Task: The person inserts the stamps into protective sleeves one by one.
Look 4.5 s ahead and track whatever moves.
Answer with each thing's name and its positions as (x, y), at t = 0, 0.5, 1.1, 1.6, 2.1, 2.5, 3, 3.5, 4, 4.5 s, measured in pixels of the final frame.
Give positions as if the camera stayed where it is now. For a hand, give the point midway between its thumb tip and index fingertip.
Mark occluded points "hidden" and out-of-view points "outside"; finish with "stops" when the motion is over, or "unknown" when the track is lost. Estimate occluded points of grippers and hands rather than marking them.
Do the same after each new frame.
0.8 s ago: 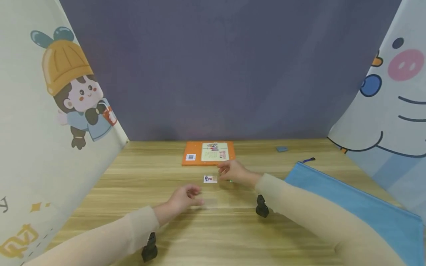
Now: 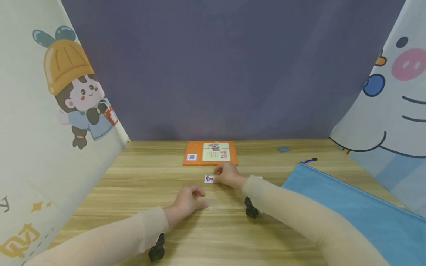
white illustrated stamp: (211, 179) (211, 178) (213, 175) (215, 167) (221, 157) (228, 149) (235, 146) (240, 143) stops
clear plastic stamp sleeve: (211, 203) (211, 203) (207, 198) (206, 185) (207, 171) (212, 158) (219, 151) (220, 149) stops
left hand: (208, 203) (208, 205) (206, 200) (205, 186) (207, 171) (213, 160) (220, 150) (222, 147) stops
right hand: (215, 179) (215, 180) (216, 180) (220, 172) (226, 158) (234, 152) (241, 149) (245, 147) stops

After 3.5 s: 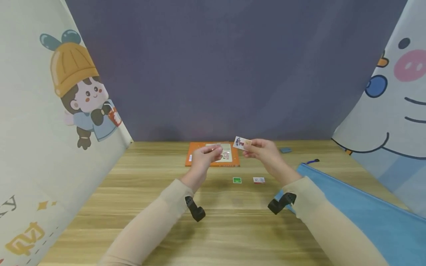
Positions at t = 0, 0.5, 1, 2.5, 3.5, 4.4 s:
right hand: (247, 147) (245, 146) (244, 147) (242, 152) stops

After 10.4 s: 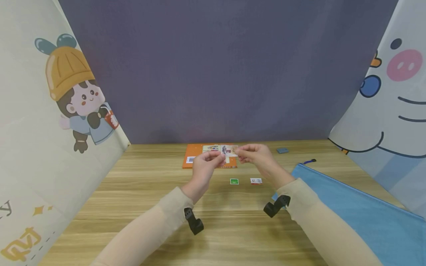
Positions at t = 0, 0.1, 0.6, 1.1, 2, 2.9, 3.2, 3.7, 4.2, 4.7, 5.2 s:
white illustrated stamp: (230, 151) (230, 151) (230, 151) (230, 153) (228, 157) (219, 162) (215, 166) (209, 170) (208, 176) (208, 182) (207, 187)
clear plastic stamp sleeve: (228, 151) (228, 151) (228, 151) (229, 153) (228, 156) (219, 161) (215, 166) (209, 170) (208, 175) (208, 182) (207, 186)
left hand: (226, 155) (226, 155) (225, 156) (226, 158) (223, 158) (214, 164) (211, 167) (205, 171) (204, 177) (203, 184) (203, 189)
right hand: (238, 152) (238, 152) (240, 151) (238, 149) (236, 152) (228, 160) (224, 164) (218, 169) (216, 174) (215, 181) (214, 187)

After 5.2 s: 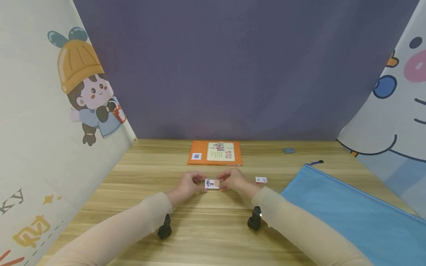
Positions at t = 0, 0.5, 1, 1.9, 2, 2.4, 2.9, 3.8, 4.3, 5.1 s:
green stamp: (239, 180) (239, 180) (239, 180) (239, 180) (239, 180) (239, 180) (239, 180) (239, 180) (239, 181) (241, 172)
clear plastic stamp sleeve: (240, 202) (240, 202) (240, 202) (240, 202) (240, 202) (240, 202) (240, 202) (240, 202) (239, 201) (235, 183)
left hand: (208, 186) (208, 187) (207, 187) (209, 182) (213, 181) (228, 188) (239, 201) (240, 205) (239, 204) (237, 184)
right hand: (219, 185) (219, 186) (219, 187) (230, 172) (233, 171) (239, 174) (241, 179) (240, 183) (240, 182) (243, 170)

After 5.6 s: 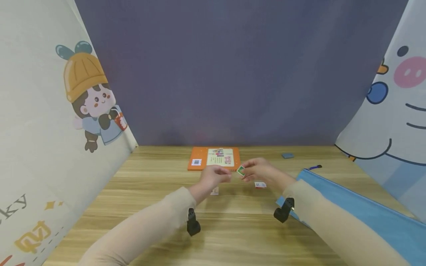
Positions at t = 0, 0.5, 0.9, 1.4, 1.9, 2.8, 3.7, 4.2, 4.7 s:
green stamp: (242, 171) (241, 162) (239, 159) (239, 158) (239, 158) (236, 161) (234, 160) (235, 160) (234, 157)
clear plastic stamp sleeve: (230, 174) (229, 165) (228, 163) (228, 161) (230, 160) (232, 160) stops
left hand: (233, 176) (232, 166) (231, 164) (232, 163) (234, 160) (234, 160) (234, 159) (235, 160) (233, 156)
right hand: (243, 171) (243, 164) (240, 161) (240, 159) (240, 160) (237, 162) (237, 163) (238, 163) (242, 157)

